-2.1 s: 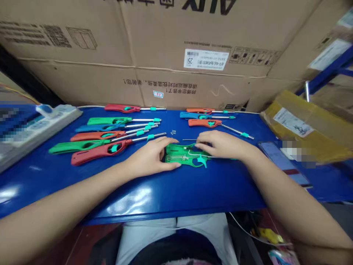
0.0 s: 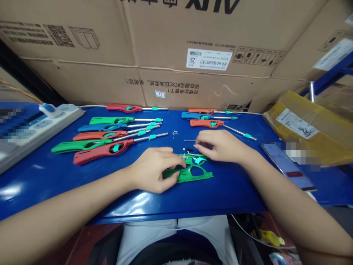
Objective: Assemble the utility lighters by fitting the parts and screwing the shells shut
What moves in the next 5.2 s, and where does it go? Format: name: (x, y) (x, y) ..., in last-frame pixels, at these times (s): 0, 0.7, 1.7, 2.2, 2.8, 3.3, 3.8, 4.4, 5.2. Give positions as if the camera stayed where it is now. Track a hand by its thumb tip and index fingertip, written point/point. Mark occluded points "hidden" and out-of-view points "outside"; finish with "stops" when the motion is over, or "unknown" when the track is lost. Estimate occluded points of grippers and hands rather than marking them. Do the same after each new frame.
green lighter shell half: (187, 174) (186, 175) (186, 175) (186, 175) (186, 175) (186, 175) (186, 175) (186, 175) (183, 161)
green lighter shell half: (190, 160) (185, 156) (186, 149) (185, 147) (185, 148) (188, 146) stops
clear fuel tank: (178, 156) (179, 153) (179, 164) stops
teal plastic trigger: (199, 160) (199, 160) (199, 160) (199, 160) (199, 160) (198, 153) (201, 158) (201, 153) (201, 153)
metal nozzle tube with teal tip and igniter wires: hidden hidden hidden (211, 139) (223, 163) (223, 163) (223, 163) (226, 161) (219, 154)
left hand: (177, 175)/(186, 171) (179, 153)/(177, 153) (181, 160)/(182, 150) (171, 152)/(174, 153) (173, 156)/(174, 157) (178, 166)/(174, 165) (173, 158)/(177, 156) (176, 163)/(185, 148) (175, 168)/(176, 160)
right hand: (197, 146)/(200, 148) (189, 154)/(191, 154) (194, 147)/(197, 145) (198, 137)/(202, 140) (198, 148)/(199, 148) (204, 151)/(205, 151) (209, 155)/(207, 157) (217, 160)/(219, 161) (212, 158)/(215, 156)

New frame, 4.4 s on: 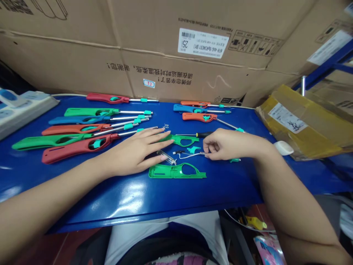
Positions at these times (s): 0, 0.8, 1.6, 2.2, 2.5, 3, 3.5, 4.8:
green lighter shell half: (176, 172) (174, 157) (172, 156) (172, 157) (172, 156) (171, 157) (173, 156) (172, 160)
metal nozzle tube with teal tip and igniter wires: (218, 157) (211, 150) (209, 155) (208, 155) (207, 155) (206, 156) (204, 157) hidden
left hand: (166, 159)/(176, 143) (164, 165)/(165, 156) (163, 163)/(164, 154) (163, 163)/(164, 154) (164, 163)/(165, 156) (163, 164)/(165, 157) (170, 161)/(168, 156) (169, 156)/(165, 157)
right hand: (209, 156)/(211, 157) (204, 154)/(207, 152) (203, 160)/(205, 157) (204, 157)/(204, 157) (202, 158)/(205, 157) (198, 159)/(206, 159) (199, 158)/(207, 160) (184, 167)/(183, 165)

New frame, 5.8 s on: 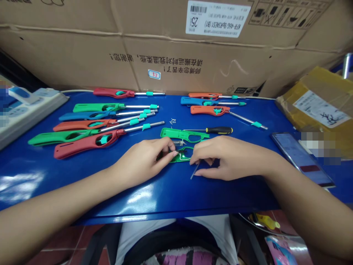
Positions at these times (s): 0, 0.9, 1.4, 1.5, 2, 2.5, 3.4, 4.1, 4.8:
teal plastic trigger: hidden (201, 148) (199, 143) (199, 139) (196, 137) (193, 150) (188, 153) (188, 154) (186, 152)
right hand: (197, 173)/(194, 170) (208, 147)/(200, 148) (206, 143)/(197, 143) (206, 141)/(192, 140) (191, 141)/(189, 130) (192, 151)/(190, 148) (185, 153)/(184, 152) (191, 159)/(182, 152) (189, 159)/(195, 153)

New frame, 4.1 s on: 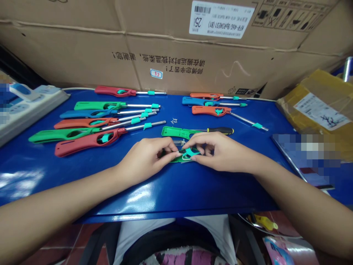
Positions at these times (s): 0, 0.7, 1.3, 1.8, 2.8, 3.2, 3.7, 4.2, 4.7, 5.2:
left hand: (179, 155)/(176, 156) (177, 155)/(178, 154) (177, 153)/(179, 154) (177, 153)/(179, 154) (176, 156)/(177, 158) (176, 155)/(179, 156) (177, 164)/(182, 151) (177, 167)/(182, 161) (175, 165)/(181, 158) (175, 164)/(182, 157)
right hand: (193, 159)/(183, 152) (190, 159)/(196, 153) (195, 156)/(200, 160) (196, 156)/(200, 161) (199, 159)/(203, 166) (195, 157)/(199, 163) (194, 157)/(198, 162) (195, 170)/(191, 166) (202, 156)/(201, 160) (205, 161)/(200, 164)

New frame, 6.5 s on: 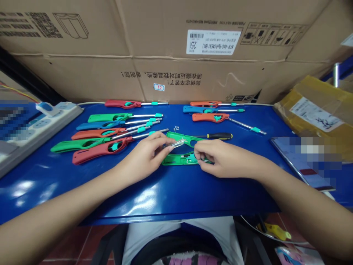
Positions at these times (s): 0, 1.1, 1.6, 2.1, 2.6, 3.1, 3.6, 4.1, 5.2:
clear fuel tank: (175, 146) (174, 152) (177, 154) (178, 154) (178, 155) (179, 158) (179, 160) (179, 156) (175, 157)
left hand: (174, 147)/(177, 144) (177, 154)/(183, 150) (177, 154)/(181, 158) (177, 155)/(182, 158) (178, 156)/(182, 158) (179, 158)/(184, 161) (179, 160)/(185, 164) (178, 157)/(182, 159) (176, 161)/(183, 155)
right hand: (203, 163)/(204, 165) (193, 151)/(194, 153) (192, 153)/(190, 156) (192, 154)/(190, 157) (192, 155)/(191, 158) (194, 156)/(190, 160) (195, 159)/(189, 162) (194, 157)/(190, 158) (193, 159)/(189, 154)

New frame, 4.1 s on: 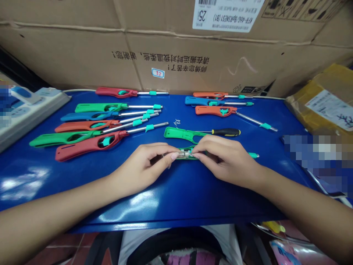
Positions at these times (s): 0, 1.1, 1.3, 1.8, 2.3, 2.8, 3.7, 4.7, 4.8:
clear fuel tank: (180, 155) (176, 156) (174, 154) (175, 154) (175, 154) (172, 154) (174, 155) (177, 156) (178, 156)
left hand: (179, 156)/(184, 157) (177, 160)/(185, 153) (173, 159)/(180, 153) (171, 156)/(177, 154) (171, 154)/(177, 154) (174, 159)/(178, 151) (174, 160)/(179, 153) (174, 158)/(178, 157) (173, 158)/(178, 156)
right hand: (198, 156)/(193, 157) (197, 158)/(192, 152) (196, 160)/(189, 150) (197, 159)/(190, 152) (195, 171)/(181, 156) (195, 172)/(182, 156) (197, 172)/(182, 158) (198, 173)/(183, 159) (199, 164)/(184, 151)

